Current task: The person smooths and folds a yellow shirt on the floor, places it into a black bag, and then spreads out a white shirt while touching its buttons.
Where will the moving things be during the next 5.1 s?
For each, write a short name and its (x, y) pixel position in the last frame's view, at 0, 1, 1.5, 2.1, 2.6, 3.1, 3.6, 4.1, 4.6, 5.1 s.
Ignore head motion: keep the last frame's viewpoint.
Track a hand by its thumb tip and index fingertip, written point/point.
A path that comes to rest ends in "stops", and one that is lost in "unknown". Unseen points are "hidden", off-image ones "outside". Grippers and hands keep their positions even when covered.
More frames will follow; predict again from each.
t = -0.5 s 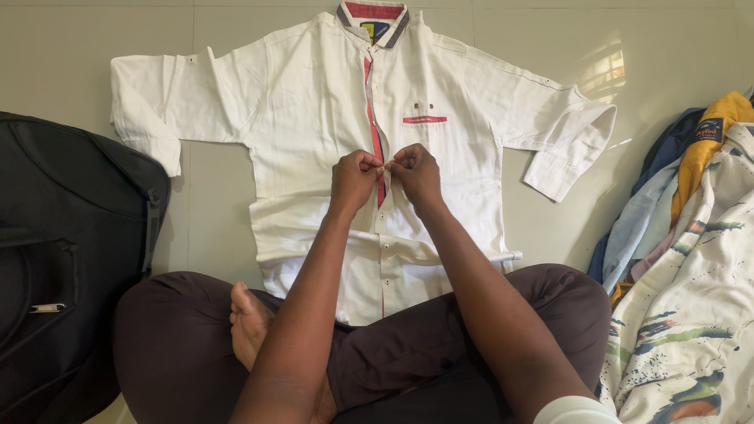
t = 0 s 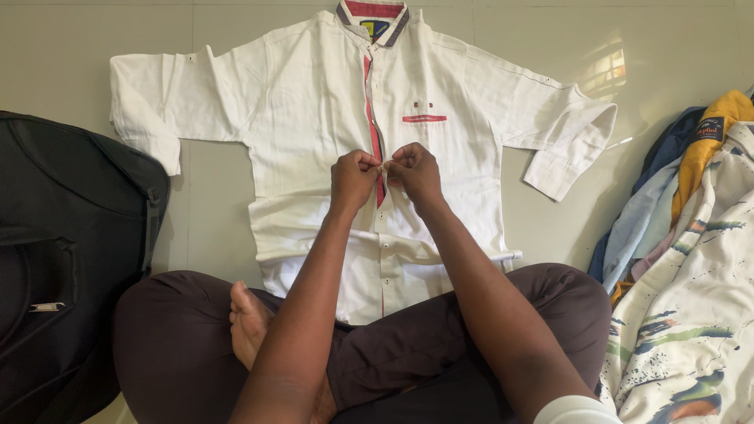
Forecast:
white button-up shirt with red trim: (377, 155) (376, 155) (377, 156) (371, 176) (373, 193) (375, 202) (372, 188) (373, 191) stops
left hand: (379, 167)/(376, 164) (377, 163)/(372, 160) (375, 164)/(367, 158) (375, 178)/(346, 158) (383, 191)/(318, 148) (372, 191)/(335, 156) (367, 177)/(363, 172) (364, 177)/(362, 172) (377, 172)/(374, 170) (376, 175)/(369, 167)
right hand: (388, 164)/(395, 158) (382, 168)/(384, 164) (379, 184)/(394, 171) (388, 187)/(407, 168) (399, 188)/(435, 141) (401, 181)/(423, 154) (371, 185)/(382, 170) (389, 173)/(391, 162) (391, 173)/(383, 170) (384, 174)/(380, 175)

